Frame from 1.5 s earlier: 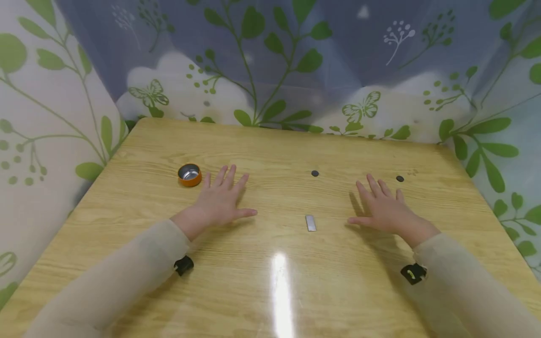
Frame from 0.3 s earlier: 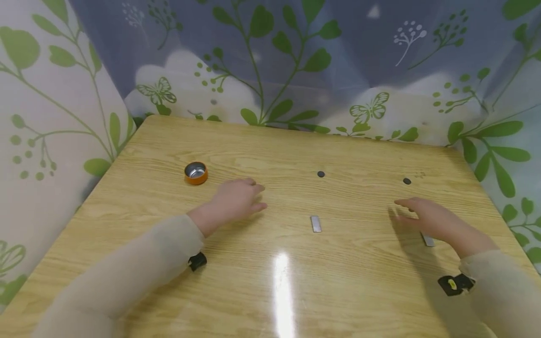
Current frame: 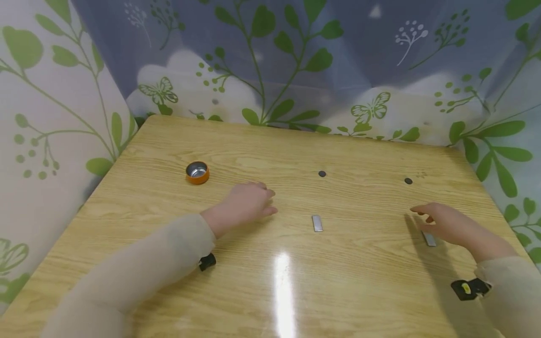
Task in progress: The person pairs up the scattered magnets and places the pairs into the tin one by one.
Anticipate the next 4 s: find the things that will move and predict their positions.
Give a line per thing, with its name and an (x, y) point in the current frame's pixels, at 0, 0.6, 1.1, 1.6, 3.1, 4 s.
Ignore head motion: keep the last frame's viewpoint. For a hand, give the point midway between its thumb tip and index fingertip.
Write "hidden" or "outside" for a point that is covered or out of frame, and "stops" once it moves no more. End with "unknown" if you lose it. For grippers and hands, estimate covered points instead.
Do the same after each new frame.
silver rectangular magnet: (317, 223) (317, 223) (318, 224) (321, 227) (323, 227) (328, 227)
silver rectangular magnet: (429, 238) (427, 234) (424, 235) (423, 238) (416, 240) (409, 239)
left hand: (275, 203) (302, 219) (311, 224) (314, 225) (316, 228) (325, 226)
right hand: (406, 217) (415, 232) (415, 235) (415, 238) (408, 240) (401, 237)

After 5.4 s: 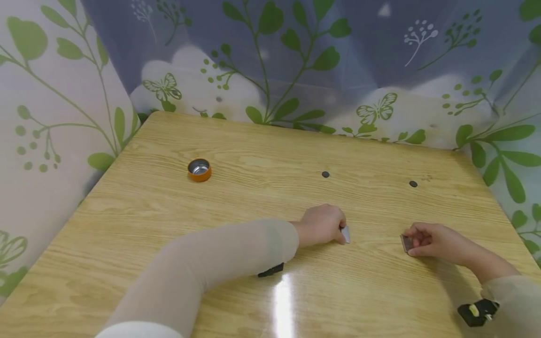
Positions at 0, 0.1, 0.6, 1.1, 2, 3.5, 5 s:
silver rectangular magnet: (346, 234) (346, 234) (349, 234) (351, 235) (353, 235) (360, 236) (375, 238)
silver rectangular magnet: (407, 243) (406, 243) (403, 242) (400, 241) (396, 240) (391, 239) (391, 238)
left hand: (341, 234) (342, 234) (344, 235) (345, 238) (347, 237) (352, 238) (367, 238)
right hand: (398, 241) (397, 241) (394, 240) (392, 240) (387, 238) stops

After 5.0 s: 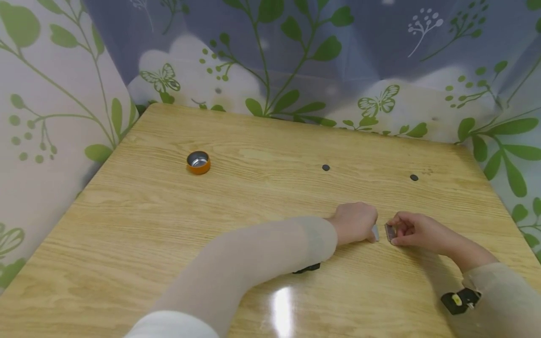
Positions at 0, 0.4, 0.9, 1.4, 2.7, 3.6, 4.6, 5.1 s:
left hand: (367, 232) (369, 233) (369, 231) (361, 227) (302, 203) (250, 189) (192, 161) (203, 161)

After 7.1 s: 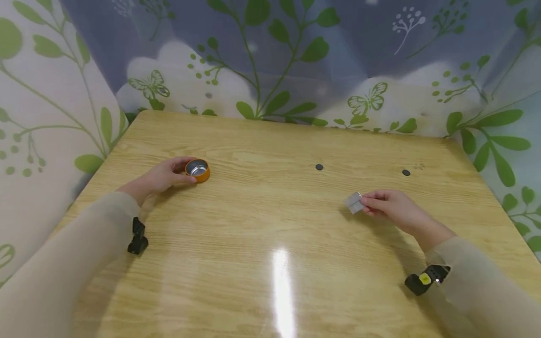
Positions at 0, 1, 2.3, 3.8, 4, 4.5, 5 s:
silver rectangular magnet: (353, 200) (318, 186) (284, 176) (253, 171) (248, 170) (238, 167) (227, 162)
silver rectangular magnet: (356, 207) (321, 193) (287, 184) (256, 179) (251, 177) (241, 174) (230, 169)
right hand: (357, 199) (324, 187) (293, 177) (263, 172) (258, 171) (248, 167) (238, 164)

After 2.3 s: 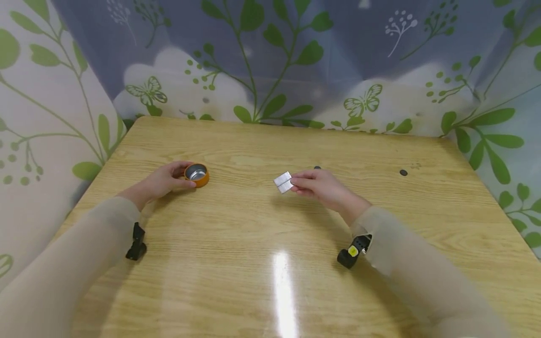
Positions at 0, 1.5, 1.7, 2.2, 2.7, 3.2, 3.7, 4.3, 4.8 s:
silver rectangular magnet: (282, 178) (252, 174) (246, 173) (237, 171) (225, 166) (215, 168) (206, 165) (198, 168) (194, 172)
silver rectangular magnet: (286, 186) (255, 181) (250, 180) (239, 177) (229, 173) (218, 175) (208, 173) (201, 174) (199, 173)
right hand: (291, 179) (261, 175) (256, 174) (247, 171) (236, 167) (226, 169) (217, 167) (208, 167) (205, 171)

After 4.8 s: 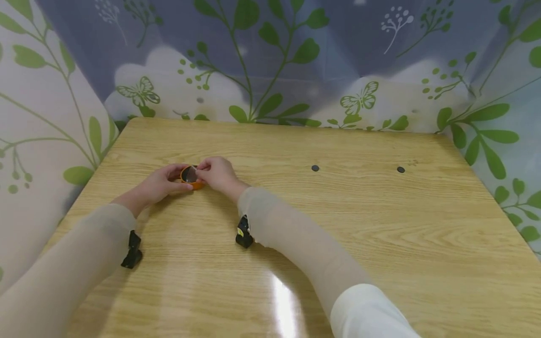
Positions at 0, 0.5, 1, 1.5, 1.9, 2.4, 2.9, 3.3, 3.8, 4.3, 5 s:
left hand: (197, 175) (197, 175) (197, 176) (199, 177) (199, 177) (200, 176) (205, 173) (206, 173) (231, 172) (255, 175) (282, 178)
right hand: (200, 173) (200, 174) (213, 173) (226, 176) (238, 180) (259, 188) (278, 191) (295, 198) (325, 191) (341, 191) (384, 185)

